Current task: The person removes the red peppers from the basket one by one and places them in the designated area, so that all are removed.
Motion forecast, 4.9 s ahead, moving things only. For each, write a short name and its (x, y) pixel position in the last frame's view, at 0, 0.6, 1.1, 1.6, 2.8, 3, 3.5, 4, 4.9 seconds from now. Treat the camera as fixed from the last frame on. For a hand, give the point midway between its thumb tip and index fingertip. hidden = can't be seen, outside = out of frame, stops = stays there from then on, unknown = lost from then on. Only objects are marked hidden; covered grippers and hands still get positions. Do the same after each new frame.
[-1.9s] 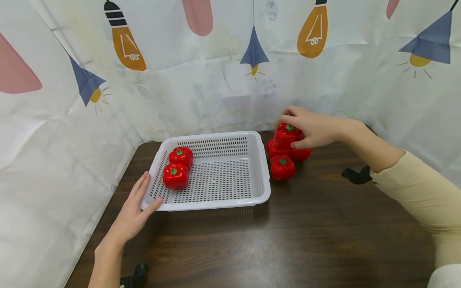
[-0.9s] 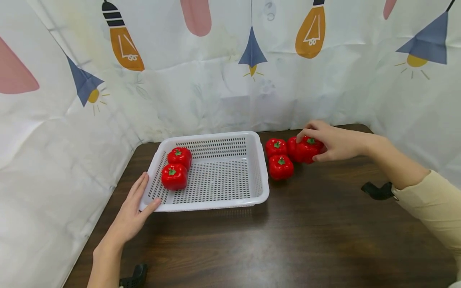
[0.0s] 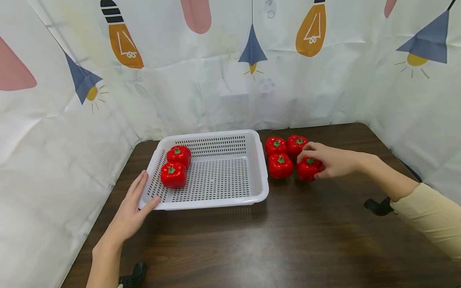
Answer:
right hand: (302, 172) (300, 170) (298, 167) (297, 167) (263, 142) (253, 142) (228, 145) (208, 153) (182, 172)

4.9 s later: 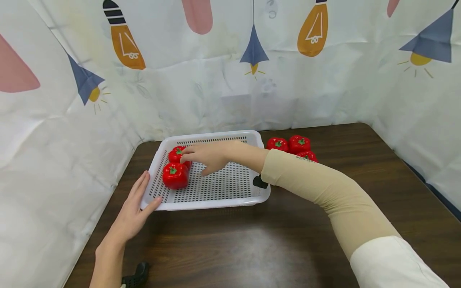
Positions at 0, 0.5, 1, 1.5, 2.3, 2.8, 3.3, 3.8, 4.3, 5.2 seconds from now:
red bell pepper: (176, 176) (176, 176) (176, 176) (175, 178) (183, 181) (185, 182) (193, 174) (205, 165) (219, 158) (261, 139)
right hand: (183, 173) (176, 176) (171, 178) (168, 181) (171, 186) (174, 188) (183, 180) (196, 171) (210, 163) (253, 143)

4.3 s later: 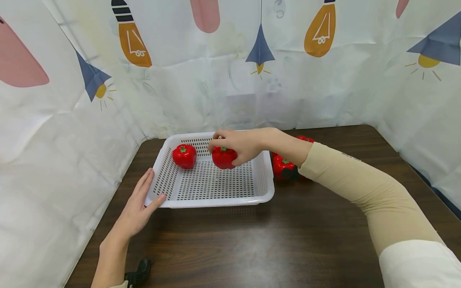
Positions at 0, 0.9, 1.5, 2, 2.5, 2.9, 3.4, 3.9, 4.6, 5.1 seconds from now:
red bell pepper: (224, 157) (267, 139) (297, 134) (320, 134) (332, 137) (333, 144) (331, 149) (327, 149) stops
right hand: (215, 162) (258, 142) (290, 136) (314, 135) (326, 138) (328, 145) (325, 152) (321, 150) (314, 136) (284, 127)

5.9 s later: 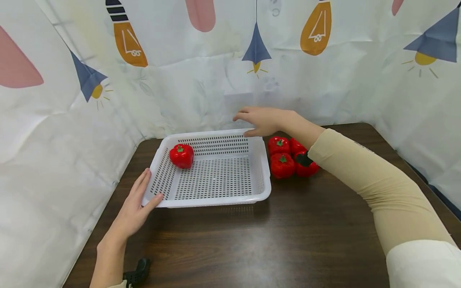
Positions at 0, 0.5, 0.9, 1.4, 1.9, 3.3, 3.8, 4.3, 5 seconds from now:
red bell pepper: (181, 156) (181, 156) (181, 156) (181, 156) (180, 157) (187, 161) (190, 162) (197, 163) (207, 156)
right hand: (233, 129) (212, 136) (199, 143) (180, 154) (170, 156) (172, 162) (175, 165) (182, 167) (194, 159)

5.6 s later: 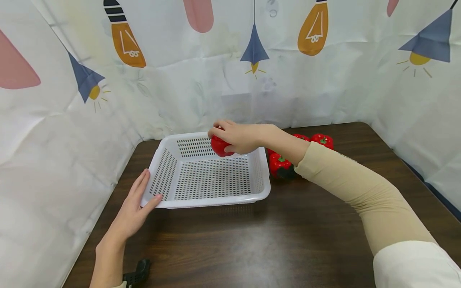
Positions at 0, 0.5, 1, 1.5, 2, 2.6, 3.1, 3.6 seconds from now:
red bell pepper: (223, 145) (245, 137) (274, 134) (303, 139) (327, 143) (338, 158) (337, 165) (333, 166)
right hand: (211, 148) (235, 141) (266, 136) (294, 139) (319, 145) (330, 161) (328, 167) (327, 168)

